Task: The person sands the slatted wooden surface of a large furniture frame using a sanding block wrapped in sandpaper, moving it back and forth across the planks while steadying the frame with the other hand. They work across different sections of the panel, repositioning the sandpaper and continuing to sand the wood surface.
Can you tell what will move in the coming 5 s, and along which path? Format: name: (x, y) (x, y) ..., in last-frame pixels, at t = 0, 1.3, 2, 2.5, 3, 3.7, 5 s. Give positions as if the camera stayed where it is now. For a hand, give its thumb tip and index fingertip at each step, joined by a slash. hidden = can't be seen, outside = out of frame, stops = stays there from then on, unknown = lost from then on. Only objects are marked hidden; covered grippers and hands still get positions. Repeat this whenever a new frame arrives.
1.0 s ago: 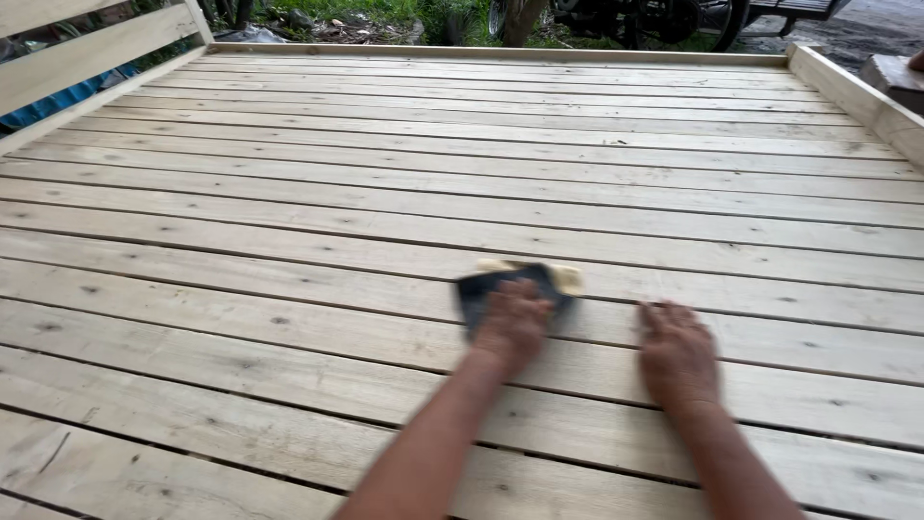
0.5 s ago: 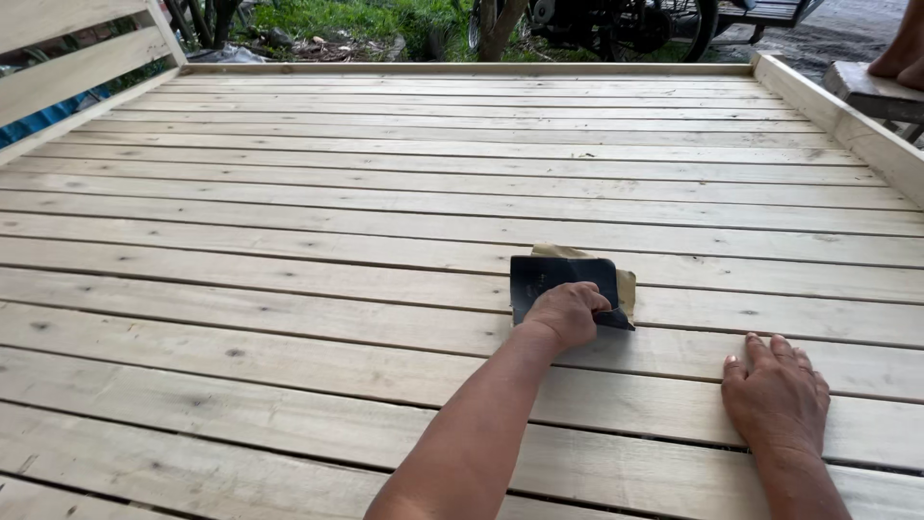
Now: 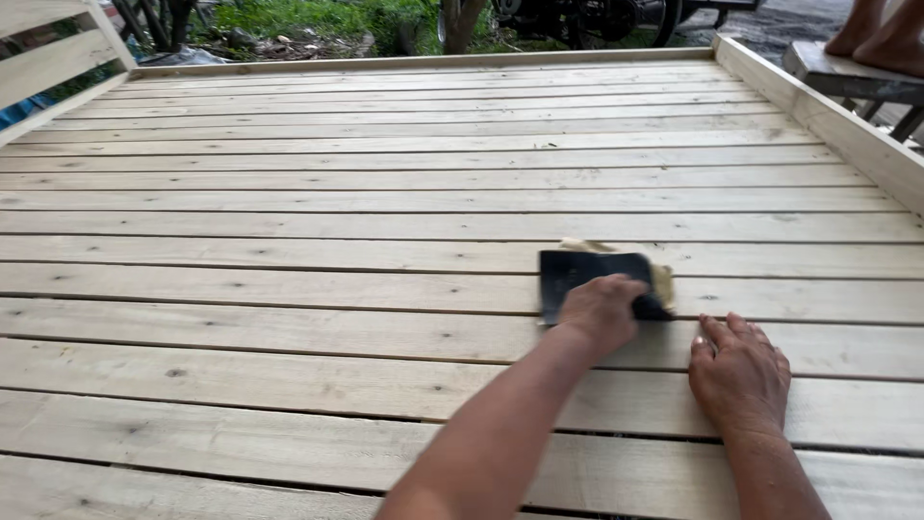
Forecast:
black sanding block with tan sandpaper: (603, 282) (731, 281) (653, 278) (646, 277) (416, 272) (381, 294) (550, 314)
left hand: (617, 310)/(636, 294) (781, 309)/(775, 314) (677, 306)/(681, 308) (672, 308)/(686, 302) (429, 303)/(445, 291) (385, 331)/(395, 315) (566, 346)/(591, 337)
right hand: (703, 338)/(709, 317) (795, 333)/(783, 322) (786, 326)/(767, 319) (780, 322)/(756, 319) (762, 316)/(743, 316) (767, 313)/(746, 317) (899, 342)/(862, 327)

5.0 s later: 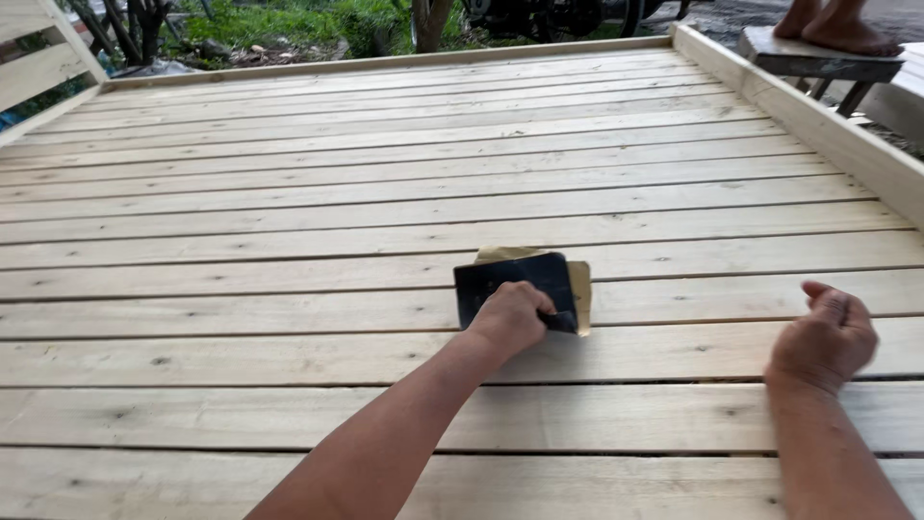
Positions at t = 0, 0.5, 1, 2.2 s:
black sanding block with tan sandpaper: (523, 290) (721, 284) (922, 281) (533, 290)
left hand: (539, 320)/(563, 310) (760, 315)/(766, 316) outside (539, 317)/(560, 310)
right hand: (837, 292)/(805, 281) outside outside (637, 323)/(630, 285)

